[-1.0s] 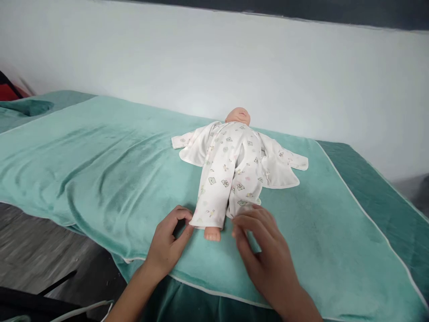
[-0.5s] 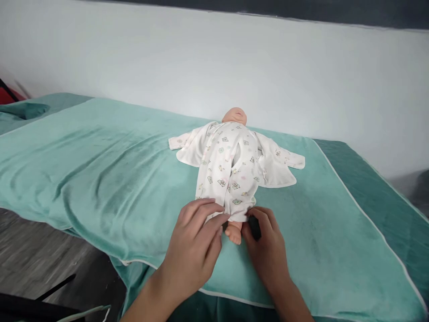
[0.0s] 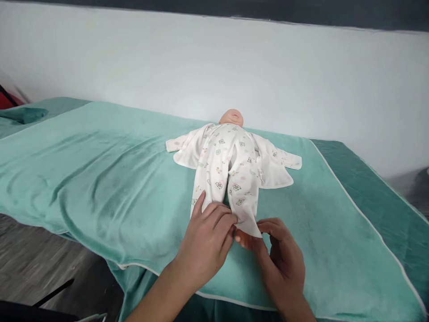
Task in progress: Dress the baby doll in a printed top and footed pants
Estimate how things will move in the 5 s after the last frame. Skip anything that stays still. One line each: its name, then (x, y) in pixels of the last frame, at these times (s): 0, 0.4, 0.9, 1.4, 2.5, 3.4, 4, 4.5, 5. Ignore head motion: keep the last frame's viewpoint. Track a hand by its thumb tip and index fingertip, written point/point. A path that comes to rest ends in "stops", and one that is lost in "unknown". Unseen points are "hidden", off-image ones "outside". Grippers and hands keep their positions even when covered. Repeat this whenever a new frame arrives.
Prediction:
white printed baby pants: (227, 174) (228, 171) (226, 180) (225, 180) (222, 180) (223, 181) (223, 187) (224, 178) (225, 183)
left hand: (231, 226)/(238, 224) (239, 222)/(242, 218) (226, 241)/(236, 236) (209, 237)/(215, 226) (209, 237)/(215, 228) (207, 243)/(213, 235) (215, 131)/(218, 130) (219, 127)/(215, 133) (213, 127)/(217, 129)
right hand: (254, 234)/(255, 233) (251, 220)/(250, 226) (255, 244)/(253, 244) (257, 228)/(257, 239) (230, 146)/(225, 145) (237, 152)/(224, 154) (238, 130)/(234, 126) (237, 126)/(240, 131) (240, 127)/(241, 130)

